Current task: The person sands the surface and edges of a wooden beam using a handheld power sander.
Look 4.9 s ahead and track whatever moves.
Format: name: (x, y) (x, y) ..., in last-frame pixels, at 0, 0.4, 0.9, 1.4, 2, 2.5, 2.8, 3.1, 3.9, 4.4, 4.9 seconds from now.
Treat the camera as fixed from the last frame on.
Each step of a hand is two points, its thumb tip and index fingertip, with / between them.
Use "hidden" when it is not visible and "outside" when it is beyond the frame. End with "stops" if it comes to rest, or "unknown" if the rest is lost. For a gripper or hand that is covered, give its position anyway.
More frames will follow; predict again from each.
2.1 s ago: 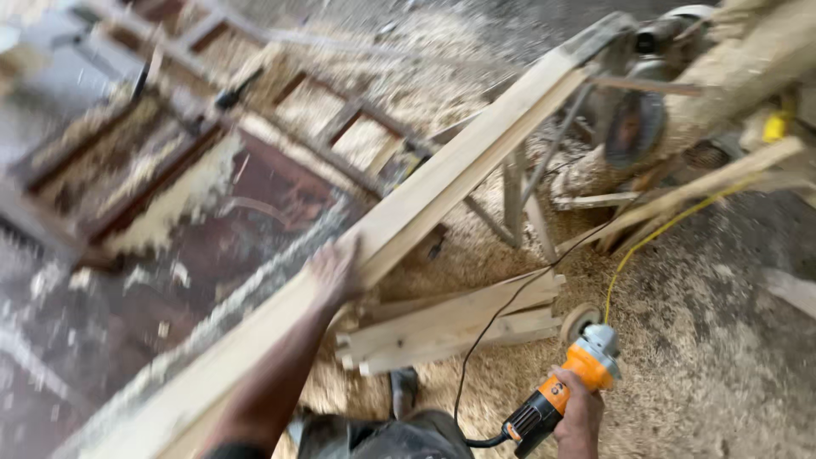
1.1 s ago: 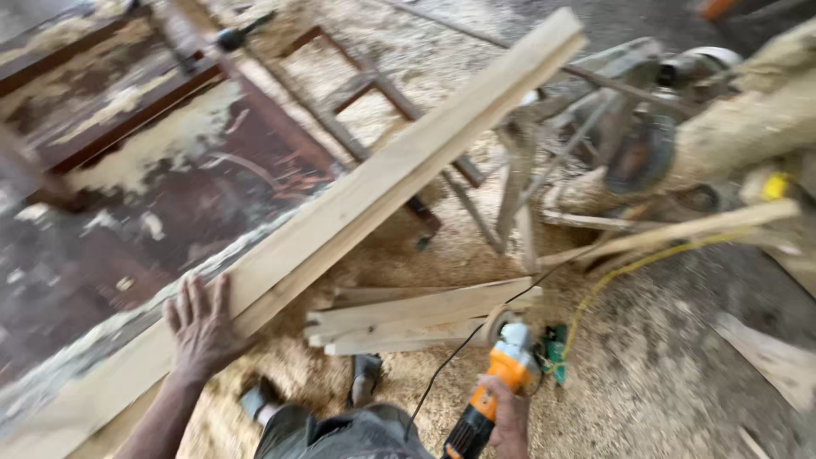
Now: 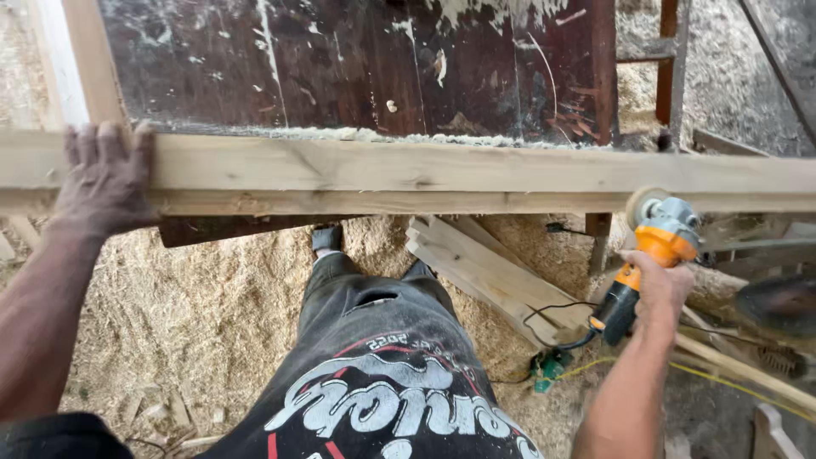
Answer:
orange and black handheld power sander: (650, 255) (649, 232) (605, 221) (515, 210) (402, 196) (290, 188) (235, 193) (337, 183) (529, 202) (617, 231) (474, 227)
long pale wooden beam: (421, 176) (403, 180) (392, 178) (326, 181) (272, 181) (226, 182) (251, 180) (264, 180) (354, 176) (349, 173) (308, 177)
left hand: (177, 237)/(149, 139) (214, 206)/(182, 131) (169, 133)/(163, 154) (169, 133)/(168, 153) (163, 134)/(165, 152) (141, 146)/(116, 120) (133, 158)/(105, 121) (159, 149)/(155, 130) (162, 145)/(166, 135) (105, 144)/(39, 127) (63, 149)/(1, 129)
right hand: (628, 253)/(647, 247) (629, 219)/(644, 217) (581, 222)/(603, 220) (493, 227)/(518, 209) (390, 225)/(412, 195) (286, 223)/(306, 180) (251, 228)/(263, 186) (325, 217)/(348, 183) (510, 221)/(533, 205) (595, 229)/(622, 235) (454, 247)/(482, 229)

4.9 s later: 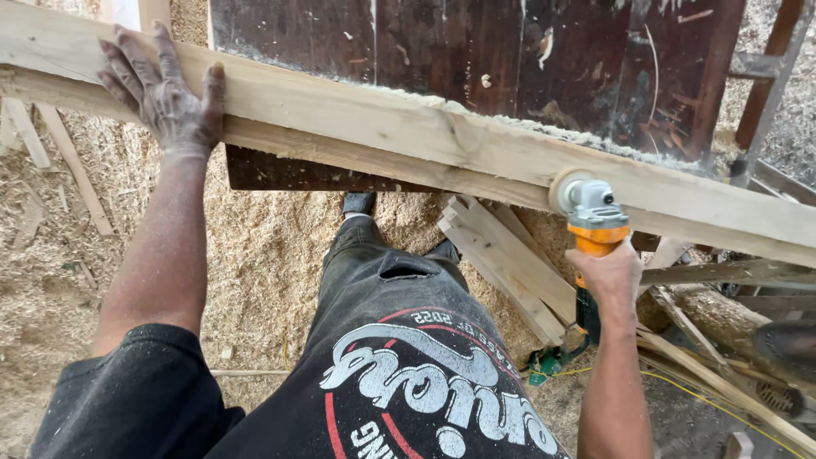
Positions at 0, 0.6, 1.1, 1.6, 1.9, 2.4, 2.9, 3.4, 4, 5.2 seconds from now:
orange and black handheld power sander: (595, 236) (476, 197) (435, 163) (551, 208) (601, 227) (685, 264) (608, 213) (542, 232) (618, 233) (423, 179)
long pale wooden beam: (433, 145) (382, 132) (388, 136) (429, 141) (445, 145) (470, 155) (498, 159) (528, 177) (575, 174) (535, 165)
left hand: (217, 62)/(151, 24) (221, 65)/(163, 29) (211, 59)/(170, 27) (210, 59)/(167, 27) (207, 57)/(161, 22) (217, 61)/(169, 22) (192, 73)/(162, 68) (321, 75)/(259, 64) (304, 80)/(221, 64) (243, 70)/(205, 52)
right hand: (570, 251)/(600, 239) (461, 228)/(488, 197) (428, 202)/(454, 168) (533, 233)/(559, 213) (578, 246)/(605, 230) (662, 260)/(678, 265) (592, 238)/(619, 223) (535, 253)/(555, 235) (595, 238)/(612, 237) (422, 216)/(445, 180)

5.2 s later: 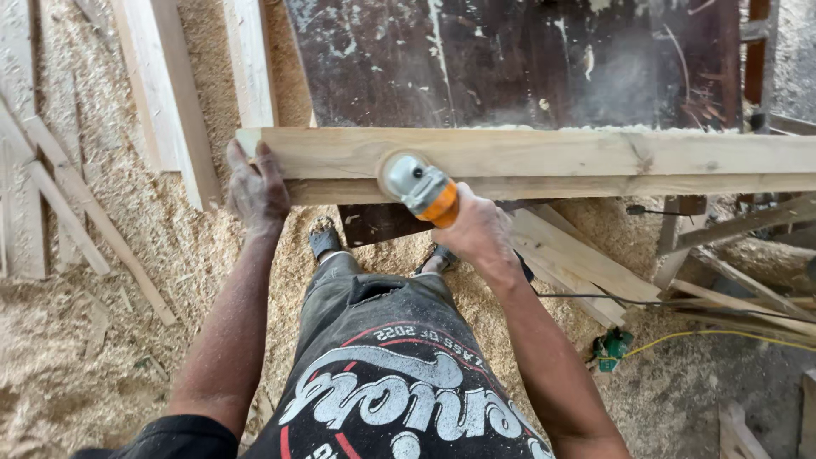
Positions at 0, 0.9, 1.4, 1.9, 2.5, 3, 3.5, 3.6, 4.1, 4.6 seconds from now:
orange and black handheld power sander: (433, 199) (614, 224) (682, 226) (649, 198) (484, 181) (407, 187) (394, 190) (389, 189) (409, 195) (407, 202)
long pale wooden beam: (535, 162) (545, 173) (549, 173) (546, 173) (517, 169) (494, 172) (492, 168) (495, 166) (488, 167) (484, 165)
left hand: (261, 144)/(227, 137) (257, 152)/(225, 144) (253, 155)/(222, 149) (223, 162)/(248, 175) (251, 185)/(253, 174) (270, 193)/(268, 181) (295, 186)/(291, 175) (304, 188)/(303, 177) (299, 188)/(298, 176) (298, 186)/(295, 172)
right hand: (441, 233)/(454, 195) (592, 248)/(617, 228) (657, 235)/(683, 231) (625, 210)/(646, 201) (474, 212)/(493, 184) (416, 218)/(421, 179) (399, 219)/(405, 182) (394, 220)/(399, 182) (409, 227)/(420, 191) (407, 234)/(416, 194)

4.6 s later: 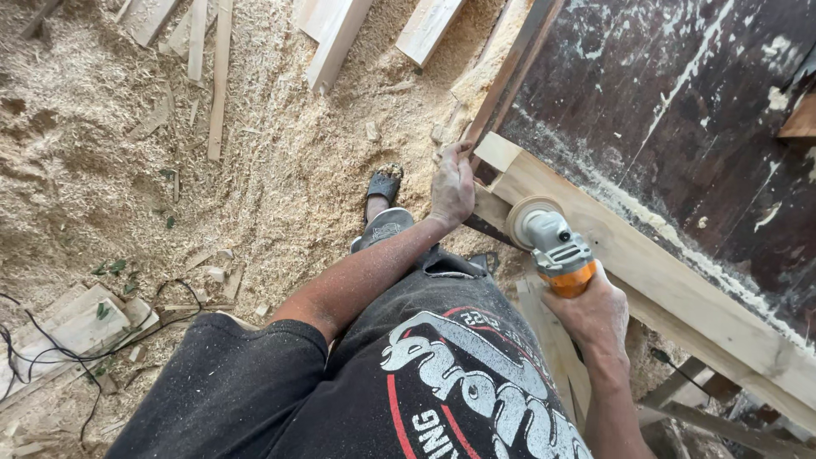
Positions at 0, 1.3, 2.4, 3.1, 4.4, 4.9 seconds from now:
orange and black handheld power sander: (561, 259) (640, 346) (607, 312) (570, 271) (559, 220) (586, 241)
long pale wooden beam: (657, 287) (664, 310) (649, 295) (648, 296) (636, 283) (657, 292)
left hand: (464, 157)/(466, 141) (448, 160)/(452, 144) (456, 168)/(462, 148) (459, 165)/(464, 147) (451, 161)/(454, 142) (445, 147)/(452, 133)
right hand: (541, 286)/(572, 257) (613, 362)/(642, 353) (583, 332)/(611, 317) (552, 296)/(579, 273) (541, 251)/(569, 229) (564, 267)/(596, 247)

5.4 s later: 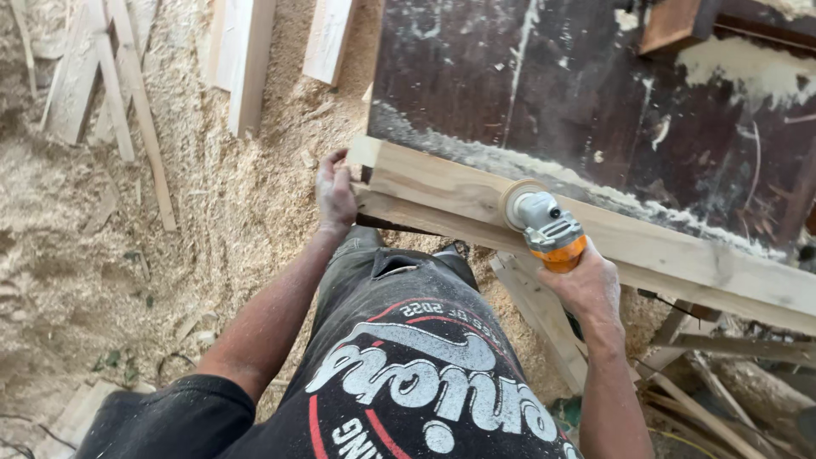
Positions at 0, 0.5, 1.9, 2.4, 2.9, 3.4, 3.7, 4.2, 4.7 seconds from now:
orange and black handheld power sander: (555, 237) (615, 268) (763, 331) (744, 344) (706, 314) (673, 310) (646, 301) (555, 278) (500, 293)
long pale wooden beam: (593, 240) (610, 252) (612, 250) (663, 276) (676, 281) (682, 296) (684, 289) (630, 270) (581, 248)
left hand: (343, 167)/(344, 150) (341, 164)/(339, 148) (323, 165)/(324, 151) (472, 172)/(447, 139) (510, 204)/(481, 172) (519, 217)/(511, 180) (484, 214)/(475, 179) (436, 186)/(440, 161) (441, 183)/(435, 154)
right hand: (539, 269)/(562, 240) (599, 298)/(624, 269) (742, 330)/(763, 332) (726, 342)/(741, 342) (682, 331)/(704, 320) (655, 333)/(674, 315) (626, 327)/(655, 304) (552, 315)/(570, 275) (493, 327)/(514, 283)

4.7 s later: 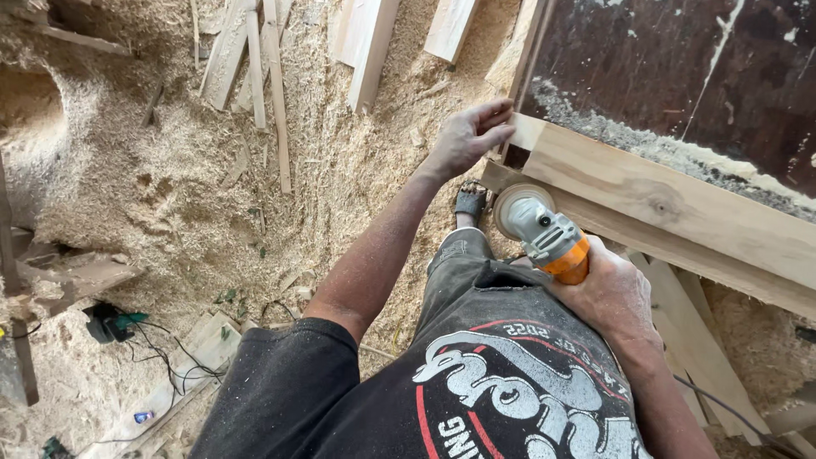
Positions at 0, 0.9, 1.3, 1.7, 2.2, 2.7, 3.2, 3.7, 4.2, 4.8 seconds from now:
orange and black handheld power sander: (556, 247) (578, 265) (623, 292) (686, 324) (753, 360) outside (746, 343) (663, 280) (601, 246) (562, 226)
long pale wooden beam: (663, 214) (675, 218) (697, 228) (725, 242) (759, 257) (732, 238) (734, 245) (716, 222) (708, 222) (704, 223)
left hand: (508, 130)/(506, 102) (513, 141)/(507, 103) (518, 134)/(503, 106) (534, 137)/(507, 102) (526, 122)/(505, 95) (492, 104)/(474, 82) (510, 114)/(489, 92) (523, 122)/(502, 104) (556, 129)/(534, 110) (554, 131)/(531, 111)
right hand: (541, 281)/(574, 239) (560, 291)/(596, 260) (603, 319)/(636, 297) (658, 347)/(694, 334) (722, 376)/(755, 371) (784, 384)/outside (708, 349)/(747, 347) (634, 304)/(671, 289) (583, 277)/(615, 254) (546, 258)/(576, 231)

